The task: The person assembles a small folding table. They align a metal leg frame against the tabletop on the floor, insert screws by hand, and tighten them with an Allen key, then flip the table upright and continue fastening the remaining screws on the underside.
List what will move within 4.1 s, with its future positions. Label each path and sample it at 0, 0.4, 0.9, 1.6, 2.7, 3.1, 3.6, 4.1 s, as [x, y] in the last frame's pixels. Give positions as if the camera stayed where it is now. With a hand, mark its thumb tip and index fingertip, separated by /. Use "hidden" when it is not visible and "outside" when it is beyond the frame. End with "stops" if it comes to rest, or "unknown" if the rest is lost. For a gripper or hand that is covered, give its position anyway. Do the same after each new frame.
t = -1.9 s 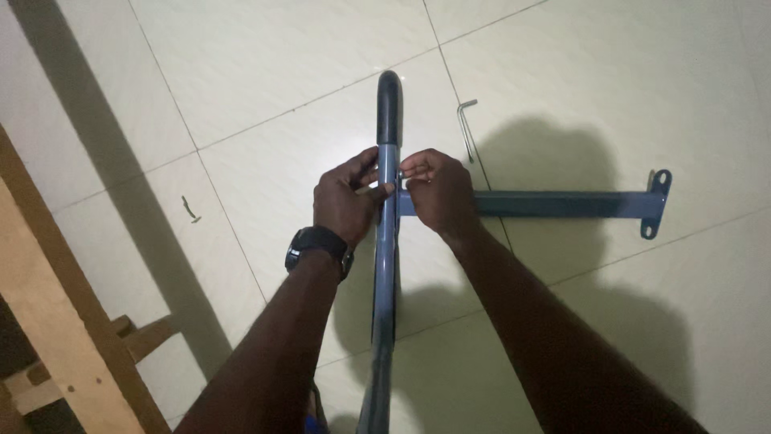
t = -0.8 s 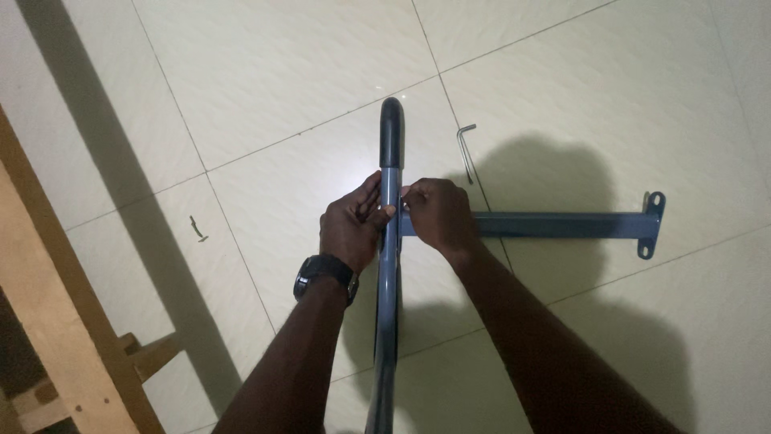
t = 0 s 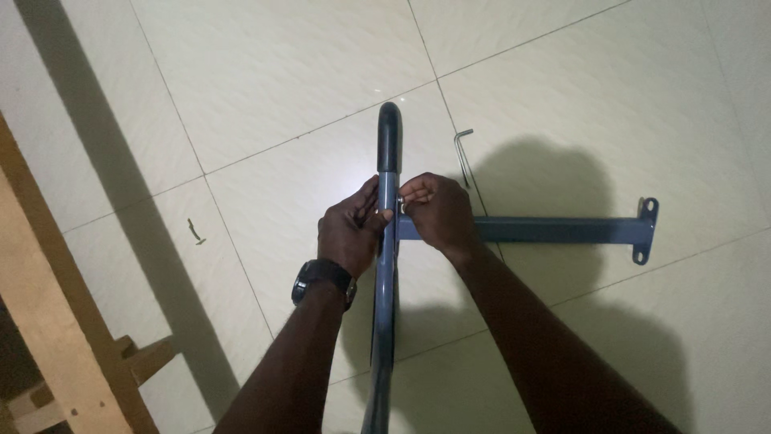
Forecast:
small silver screw: [401, 203] [401, 204] [401, 201] [400, 199] [399, 201] [413, 194] [427, 101] hidden
left hand: [392, 213]/[378, 172] [388, 217]/[375, 179] [389, 215]/[378, 175] [388, 211]/[373, 171] [383, 216]/[373, 181] [384, 217]/[373, 180] [418, 92]/[419, 80] unknown
right hand: [408, 201]/[406, 195] [410, 197]/[407, 202] [402, 203]/[404, 198] [404, 200]/[403, 189] [391, 206]/[407, 190] [416, 193]/[421, 187] [445, 104]/[447, 98] unknown

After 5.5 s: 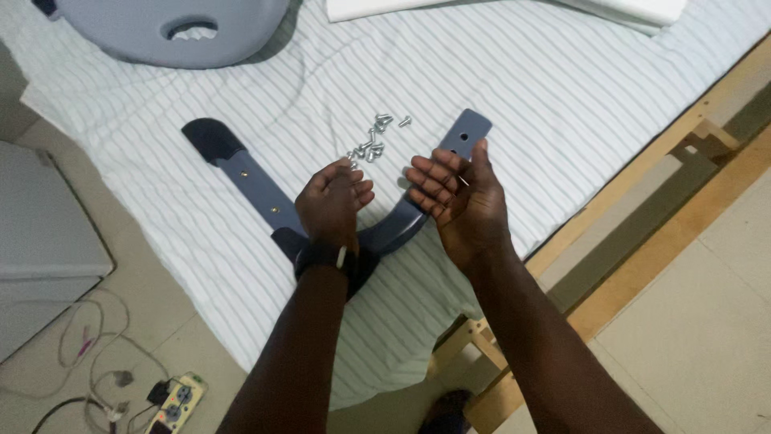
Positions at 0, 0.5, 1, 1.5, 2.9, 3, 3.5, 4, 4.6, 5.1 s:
grey L-shaped metal leg: outside outside outside outside outside outside [732, 348] outside outside [510, 104]
left hand: [344, 165]/[348, 165] [538, 180]/[593, 185] outside outside outside outside unknown
right hand: [488, 142]/[436, 156] outside/[680, 200] outside outside outside outside outside unknown

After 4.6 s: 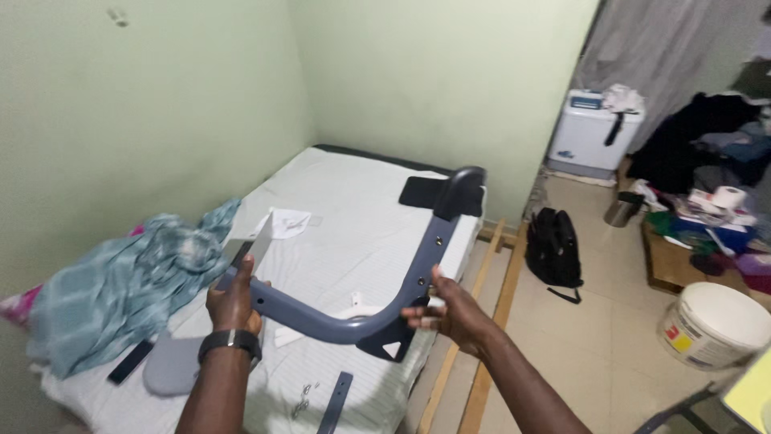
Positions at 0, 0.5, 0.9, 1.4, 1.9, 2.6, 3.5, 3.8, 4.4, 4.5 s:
grey L-shaped metal leg: [367, 325] [341, 389] outside outside outside outside [301, 375] [322, 413] outside outside
left hand: [249, 254]/[235, 261] [219, 313]/[197, 324] [246, 417]/[191, 402] outside outside outside [235, 340]/[234, 340] [252, 417]/[258, 423] outside outside
right hand: [438, 268]/[430, 288] [414, 294]/[409, 317] [377, 363]/[378, 391] [341, 418]/[344, 432] [327, 424]/[333, 429] [326, 413]/[339, 424] [302, 365]/[311, 360] [336, 376]/[335, 380] [314, 429]/[325, 431] outside

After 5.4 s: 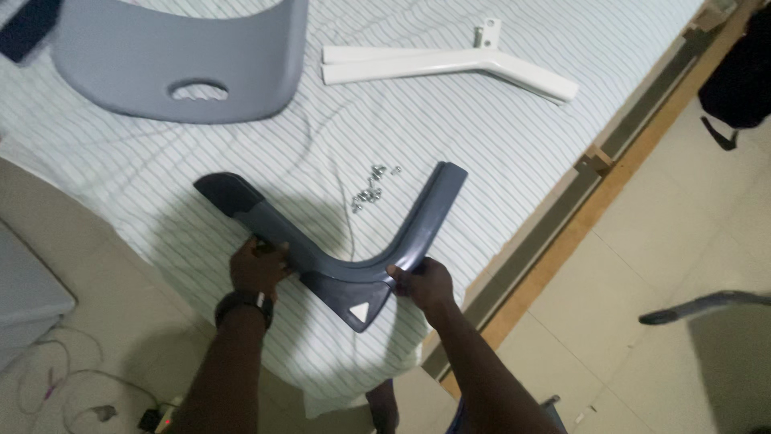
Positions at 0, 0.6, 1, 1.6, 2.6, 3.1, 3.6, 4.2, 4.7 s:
grey L-shaped metal leg: [355, 280] [349, 270] [342, 258] stops
grey metal crossbar with end plates: [552, 412] [552, 412] [552, 412] [552, 412] outside [619, 433] outside [466, 206] [348, 130]
left hand: [291, 235]/[284, 227] [280, 228]/[260, 220] [477, 330]/[454, 283] [576, 419]/[554, 388] [583, 433]/[578, 420] [642, 393]/[623, 371] outside [332, 162]/[325, 157] [240, 97]/[232, 109]
right hand: [381, 259]/[393, 267] [384, 247]/[399, 256] [518, 335]/[505, 335] outside outside outside outside [613, 243]/[604, 221] [439, 118]/[444, 109]

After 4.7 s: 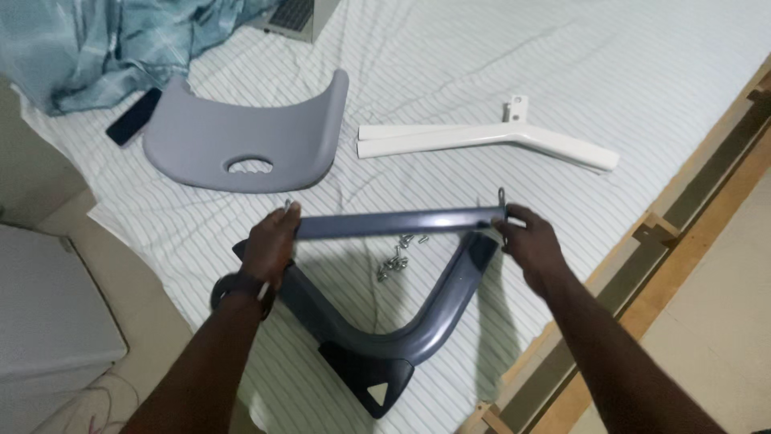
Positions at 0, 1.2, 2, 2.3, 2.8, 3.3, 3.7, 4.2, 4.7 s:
grey metal crossbar with end plates: [398, 223] [449, 195] hidden hidden hidden hidden hidden hidden hidden
left hand: [300, 196]/[292, 203] [372, 146]/[416, 154] unknown
right hand: [491, 214]/[496, 203] outside/[740, 188] unknown

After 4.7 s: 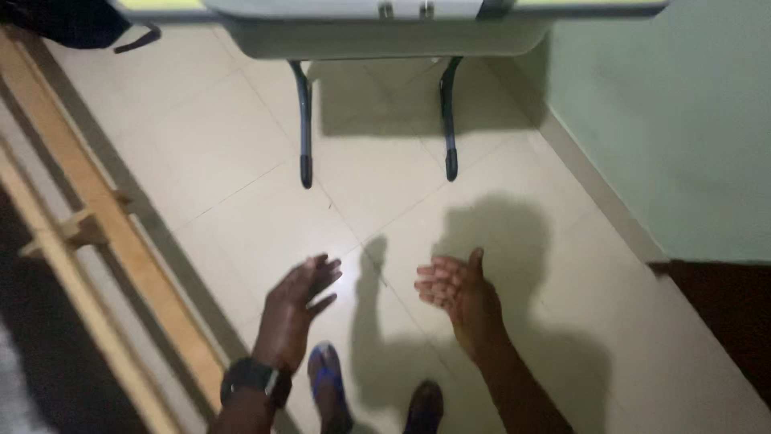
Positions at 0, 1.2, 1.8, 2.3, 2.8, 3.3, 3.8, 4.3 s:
silver Allen key: [381, 274] [380, 280] [395, 162] hidden outside outside outside outside
grey plastic seat with white frame: [361, 8] [361, 8] [361, 8] [361, 8] [361, 8] [361, 8] [361, 8] outside
left hand: [306, 259]/[323, 257] [350, 263]/[358, 269] [350, 172]/[354, 163] unknown
right hand: [484, 253]/[434, 263] [370, 278]/[380, 281] [430, 165]/[420, 172] unknown

